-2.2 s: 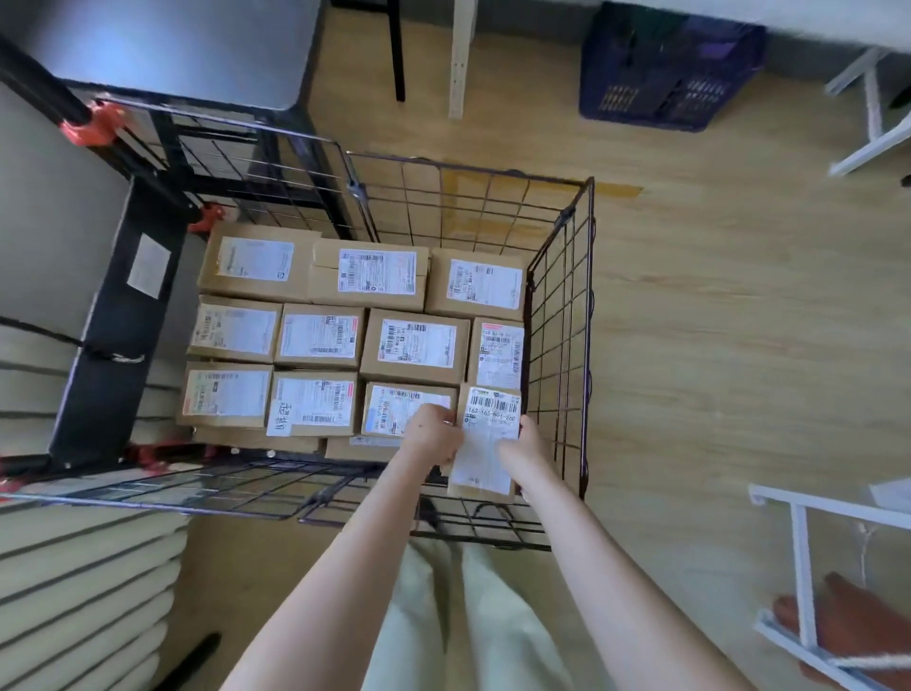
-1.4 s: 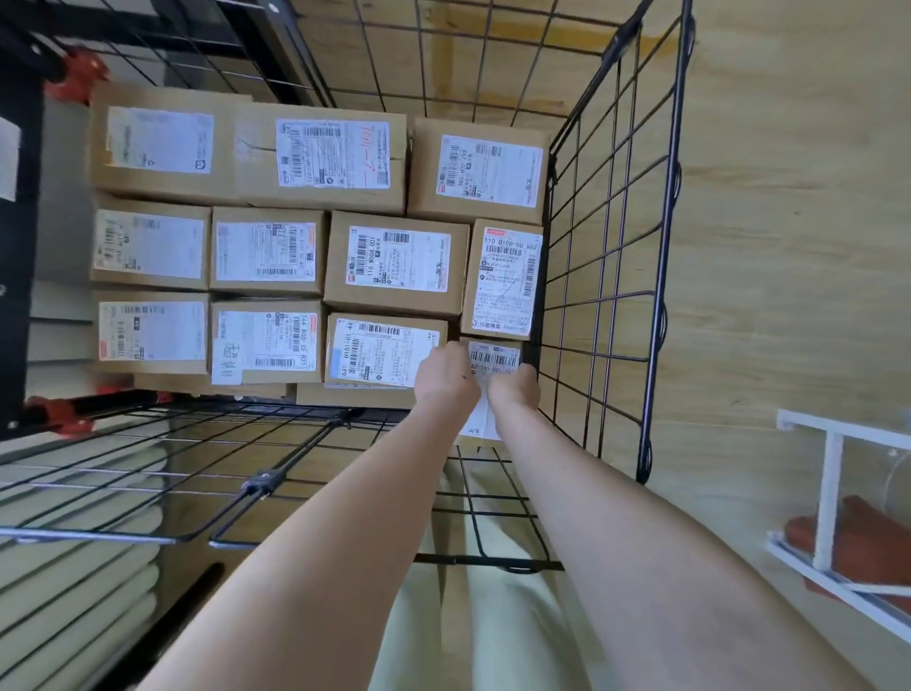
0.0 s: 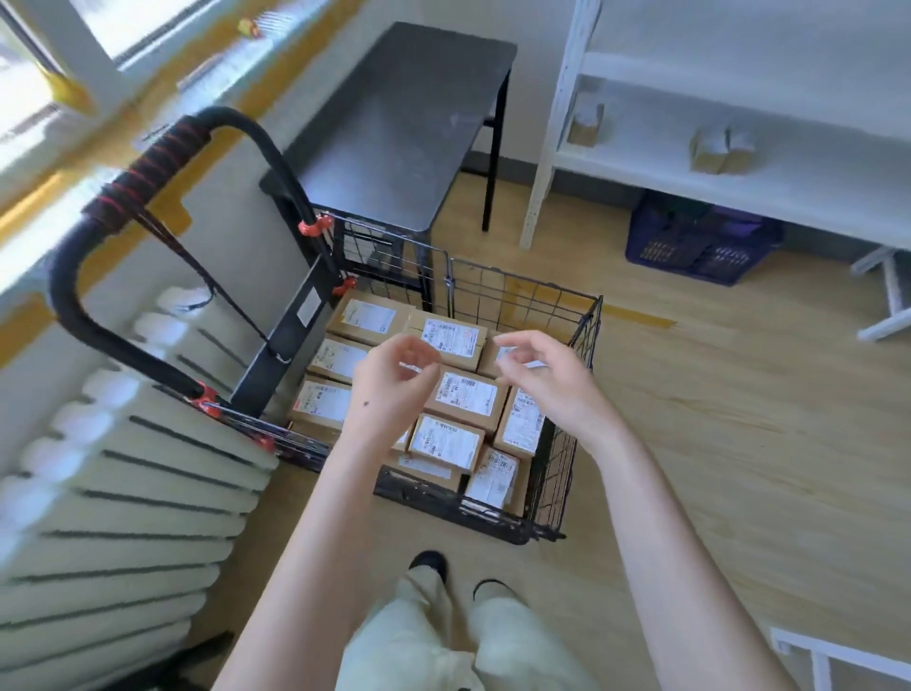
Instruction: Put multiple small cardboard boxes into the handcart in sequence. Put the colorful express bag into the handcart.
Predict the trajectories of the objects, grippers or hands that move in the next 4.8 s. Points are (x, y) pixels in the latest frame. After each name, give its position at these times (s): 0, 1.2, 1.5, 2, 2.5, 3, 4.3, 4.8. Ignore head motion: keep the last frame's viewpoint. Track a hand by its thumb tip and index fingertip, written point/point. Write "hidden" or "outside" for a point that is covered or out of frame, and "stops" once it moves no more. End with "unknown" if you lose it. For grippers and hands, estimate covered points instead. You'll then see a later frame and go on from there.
left hand: (434, 360)/(441, 354) outside unknown
right hand: (500, 357)/(489, 341) outside unknown

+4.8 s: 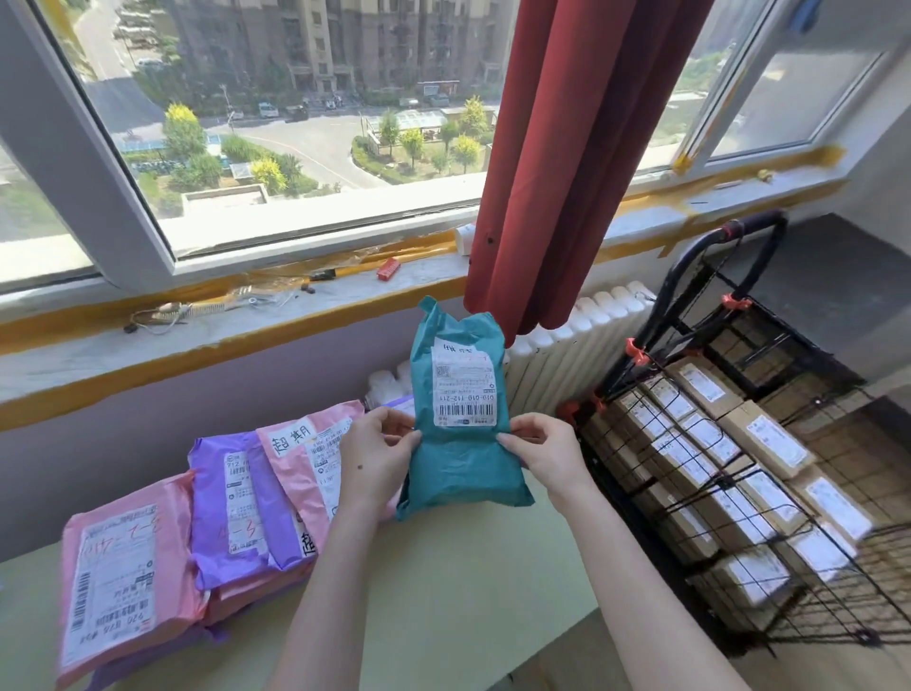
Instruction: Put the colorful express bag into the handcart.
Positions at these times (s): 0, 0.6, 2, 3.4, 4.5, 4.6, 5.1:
teal express bag: (461, 413) (556, 425) outside (786, 560) (775, 583) (774, 584) (790, 573)
left hand: (414, 437)/(415, 429) (502, 423)/(503, 427) outside (801, 531)/(797, 522) (803, 561)/(790, 542) (805, 564)/(790, 541) (827, 554)/(806, 532)
right hand: (498, 440)/(505, 434) (600, 460)/(609, 462) outside (827, 559)/(834, 575) (817, 585)/(827, 596) (818, 583)/(827, 595) (837, 559)/(844, 577)

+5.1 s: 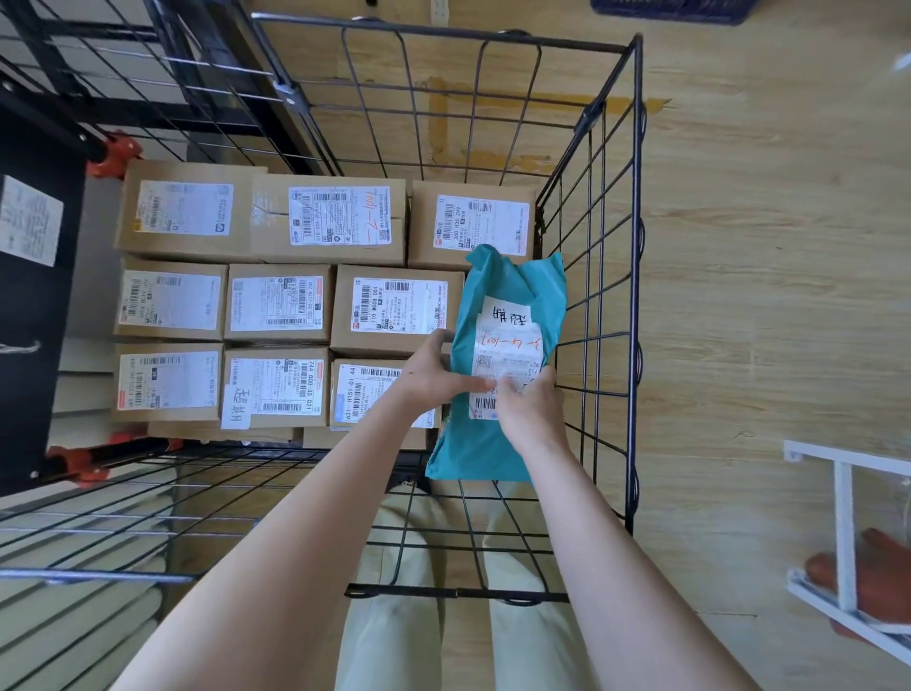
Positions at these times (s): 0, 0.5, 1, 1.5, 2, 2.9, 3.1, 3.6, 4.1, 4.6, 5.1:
teal express bag: (501, 365) (492, 256) (510, 261) stops
left hand: (494, 383)/(464, 344) (492, 245)/(445, 251) (513, 261)/(495, 259) (468, 273)/(427, 254) (300, 391)/(253, 341) unknown
right hand: (508, 374)/(534, 369) (492, 322)/(547, 274) (486, 351)/(547, 292) (490, 343)/(535, 268) (473, 384)/(473, 277) unknown

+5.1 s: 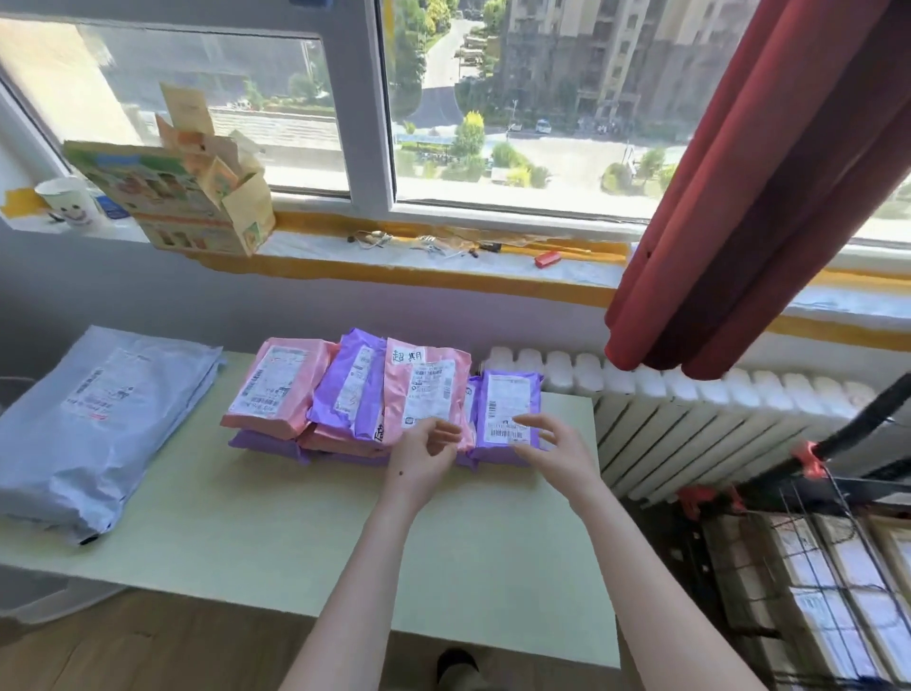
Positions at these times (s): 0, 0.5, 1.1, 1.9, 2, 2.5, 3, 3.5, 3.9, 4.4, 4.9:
small purple express bag: (507, 415) (509, 412) (526, 418) (617, 331) (635, 327) (776, 402) outside outside outside outside outside
left hand: (450, 448)/(460, 437) (482, 425)/(497, 409) (503, 411)/(500, 401) (561, 330)/(565, 306) (568, 322)/(579, 298) (667, 376)/(699, 344) outside outside outside outside outside
right hand: (518, 448)/(515, 424) (517, 444)/(539, 424) (537, 442)/(538, 423) (624, 362)/(655, 329) (639, 362)/(679, 326) (780, 475)/(866, 434) outside unknown

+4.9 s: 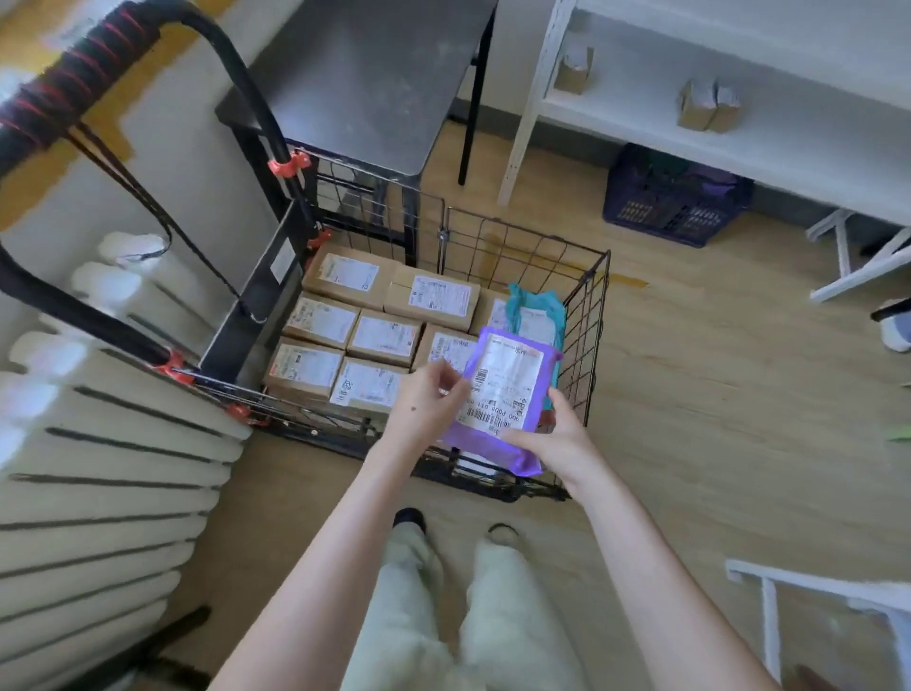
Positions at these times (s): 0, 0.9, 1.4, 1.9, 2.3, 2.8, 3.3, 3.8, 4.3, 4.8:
small purple express bag: (501, 396) (498, 439) (493, 439) (493, 438) (491, 442) (496, 446) (496, 444) (497, 441) (491, 439) (486, 427)
left hand: (466, 381)/(460, 391) (486, 437)/(474, 429) (471, 429)/(469, 429) (469, 426)/(465, 427) (474, 424)/(470, 423) (482, 426)/(479, 419) (469, 438)/(468, 430) (488, 440)/(475, 440) (465, 432)/(469, 428) (470, 405)/(470, 409)
right hand: (498, 439)/(531, 387) (503, 449)/(505, 448) (505, 434)/(517, 426) (501, 427)/(522, 424) (500, 430)/(511, 438) (507, 436)/(526, 449) (510, 439)/(522, 444) (491, 430)/(530, 449) (505, 444)/(508, 438) (519, 420)/(514, 421)

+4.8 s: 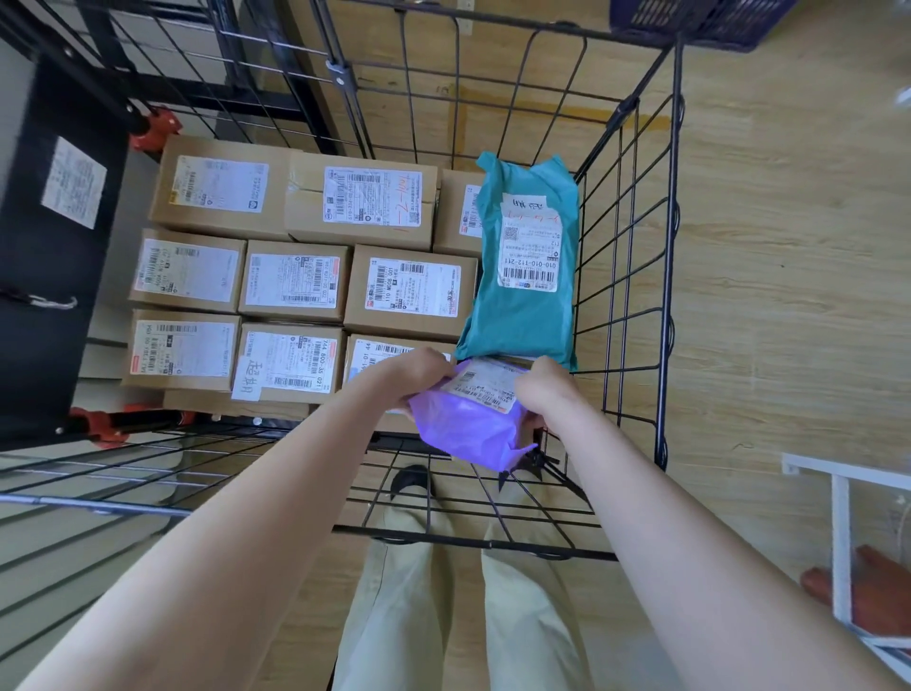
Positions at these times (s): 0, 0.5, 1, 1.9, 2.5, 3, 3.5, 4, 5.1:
small purple express bag: (477, 409) (453, 421) (422, 310) (474, 215) (466, 211) (467, 211) (467, 211) (467, 211) hidden
left hand: (447, 376)/(448, 386) (433, 391)/(425, 391) (384, 331)/(368, 298) (443, 245)/(449, 238) (433, 232)/(415, 220) (354, 167)/(355, 183) unknown
right hand: (528, 386)/(519, 388) (518, 415)/(495, 406) (471, 302)/(495, 267) (499, 251)/(508, 198) (492, 244)/(491, 190) (470, 192)/(437, 140) unknown

